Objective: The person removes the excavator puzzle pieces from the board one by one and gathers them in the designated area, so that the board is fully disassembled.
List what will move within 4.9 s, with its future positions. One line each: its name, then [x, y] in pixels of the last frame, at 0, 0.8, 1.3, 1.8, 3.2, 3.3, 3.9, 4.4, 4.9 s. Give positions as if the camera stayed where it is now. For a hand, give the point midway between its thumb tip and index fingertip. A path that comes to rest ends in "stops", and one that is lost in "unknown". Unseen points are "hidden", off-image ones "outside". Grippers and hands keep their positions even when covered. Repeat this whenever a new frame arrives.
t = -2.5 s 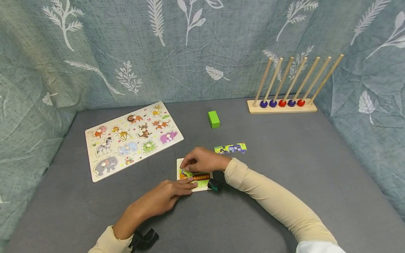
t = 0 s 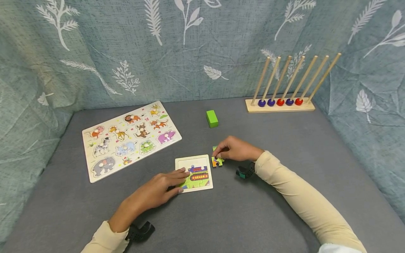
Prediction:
right hand: [208, 156] [209, 156] [202, 155] [193, 158] [184, 162] stops

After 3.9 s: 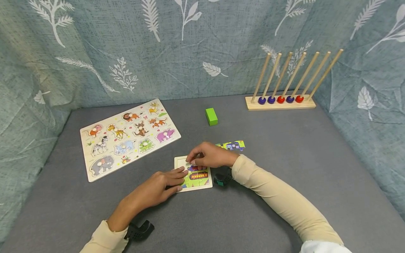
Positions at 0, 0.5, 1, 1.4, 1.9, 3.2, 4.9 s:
purple and green puzzle piece: [192, 170] [193, 170] [193, 169] [192, 169] [194, 165] [221, 159] [228, 160]
right hand: [183, 162] [182, 161] [184, 161] [184, 163] [185, 159] [212, 152] [220, 153]

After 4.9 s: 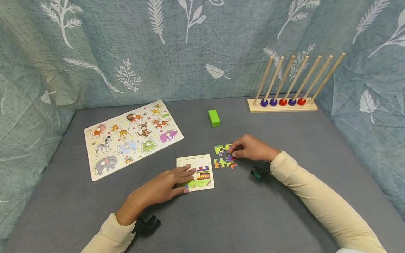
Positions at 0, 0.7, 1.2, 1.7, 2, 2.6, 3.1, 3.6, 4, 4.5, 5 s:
magenta striped puzzle piece: [204, 170] [204, 170] [204, 170] [204, 170] [204, 170] [204, 170] [204, 170] [204, 170] [207, 166] [216, 163] [220, 161]
right hand: [222, 154] [210, 156] [201, 161] [198, 163] [198, 163] [196, 163] [195, 166] [195, 166] [199, 162] [207, 157] [210, 157]

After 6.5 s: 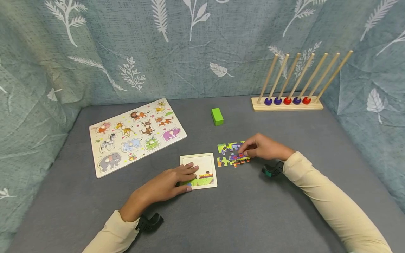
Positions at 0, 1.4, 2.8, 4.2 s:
right hand: [233, 153] [232, 150] [202, 158] [184, 171]

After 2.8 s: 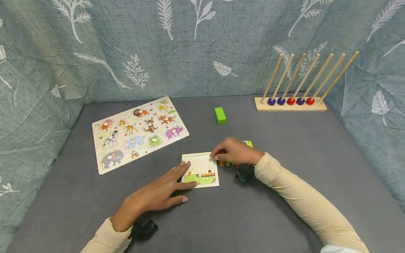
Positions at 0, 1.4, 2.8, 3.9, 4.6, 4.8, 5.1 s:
green puzzle piece with blue corner: [190, 178] [190, 178] [190, 178] [190, 178] [197, 174] [200, 173] [207, 170]
right hand: [204, 157] [186, 170] [184, 169] [183, 171] [188, 164] [191, 164] [198, 162]

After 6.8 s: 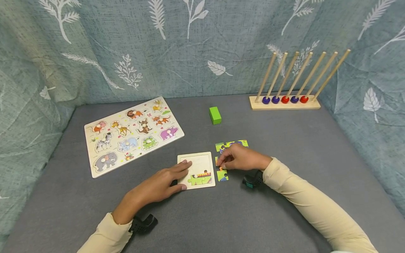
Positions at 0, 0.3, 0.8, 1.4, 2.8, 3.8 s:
right hand: [212, 166] [209, 166] [199, 169] [193, 171] [188, 172] [188, 174]

